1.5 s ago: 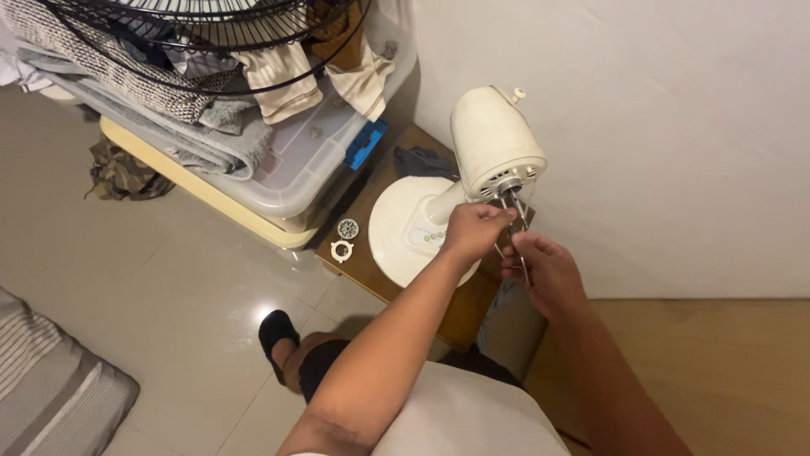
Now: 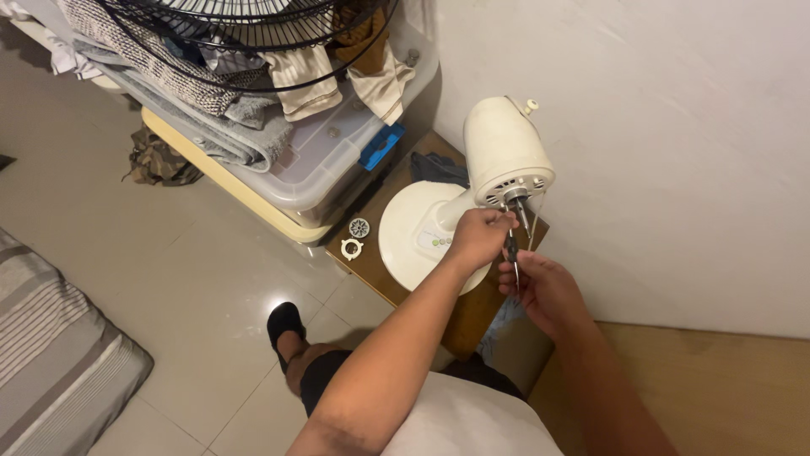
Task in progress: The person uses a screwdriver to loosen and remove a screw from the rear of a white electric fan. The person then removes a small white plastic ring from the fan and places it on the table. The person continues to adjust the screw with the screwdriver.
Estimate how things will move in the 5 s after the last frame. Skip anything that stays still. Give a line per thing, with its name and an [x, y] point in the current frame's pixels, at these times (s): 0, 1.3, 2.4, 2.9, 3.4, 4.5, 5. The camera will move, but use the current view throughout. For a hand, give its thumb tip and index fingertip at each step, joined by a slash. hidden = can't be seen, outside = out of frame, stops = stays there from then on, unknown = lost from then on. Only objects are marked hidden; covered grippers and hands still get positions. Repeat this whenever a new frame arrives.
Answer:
left hand: [513, 215]/[517, 227] [520, 215]/[510, 227] [517, 211]/[507, 226] [510, 210]/[504, 223] [512, 210]/[511, 227] [507, 208]/[500, 223] [504, 209]/[496, 222]
right hand: [523, 254]/[507, 255] [524, 244]/[518, 247] [523, 245]/[516, 245] [517, 246]/[507, 250] [515, 242]/[502, 248] stops

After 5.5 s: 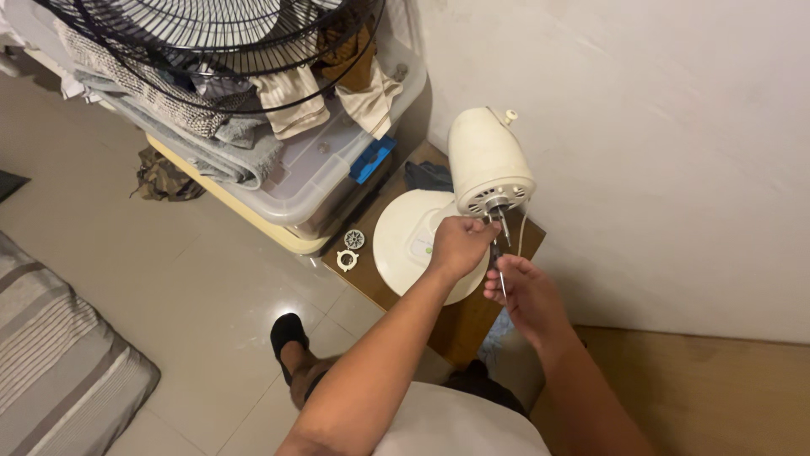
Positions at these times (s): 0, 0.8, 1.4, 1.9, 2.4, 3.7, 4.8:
screwdriver with black grip: [495, 252] [488, 257] [485, 266] [492, 264] [490, 264] [495, 264] [510, 262]
left hand: [496, 226]/[485, 245] [483, 222]/[486, 226] [486, 231]/[485, 237] [490, 239]/[484, 251] [489, 241]/[483, 251] [494, 233]/[495, 240] [496, 221]/[495, 226]
right hand: [505, 259]/[497, 263] [503, 262]/[490, 267] [497, 271]/[481, 275] [499, 273]/[488, 272] [492, 279]/[487, 275] [501, 272]/[490, 275] [515, 275]/[508, 272]

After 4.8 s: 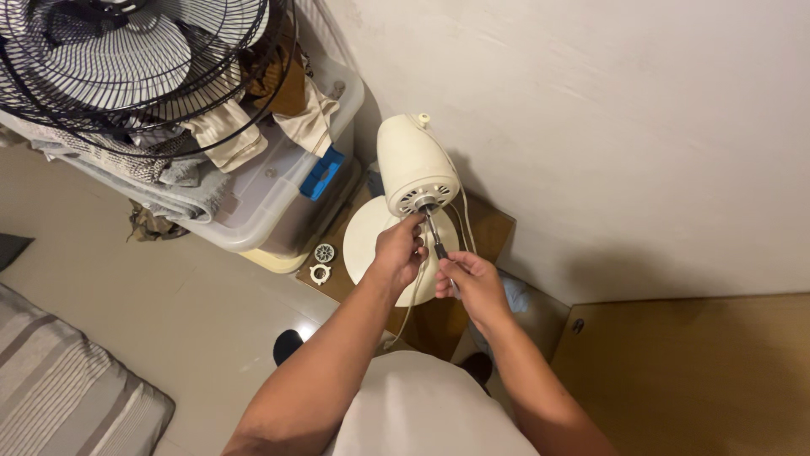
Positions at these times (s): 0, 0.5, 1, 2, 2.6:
screwdriver with black grip: [440, 251] [449, 259] [449, 266] [388, 288] [376, 289]
small metal screw: [424, 217] [424, 213] [424, 217] [317, 279] hidden
left hand: [422, 215]/[424, 219] [420, 212]/[422, 218] [421, 215]/[423, 221] [324, 274]/[324, 281] [340, 268]/[338, 274]
right hand: [445, 263]/[441, 261] [454, 272]/[450, 270] [454, 279]/[449, 277] [391, 294]/[389, 296] [372, 295]/[377, 294]

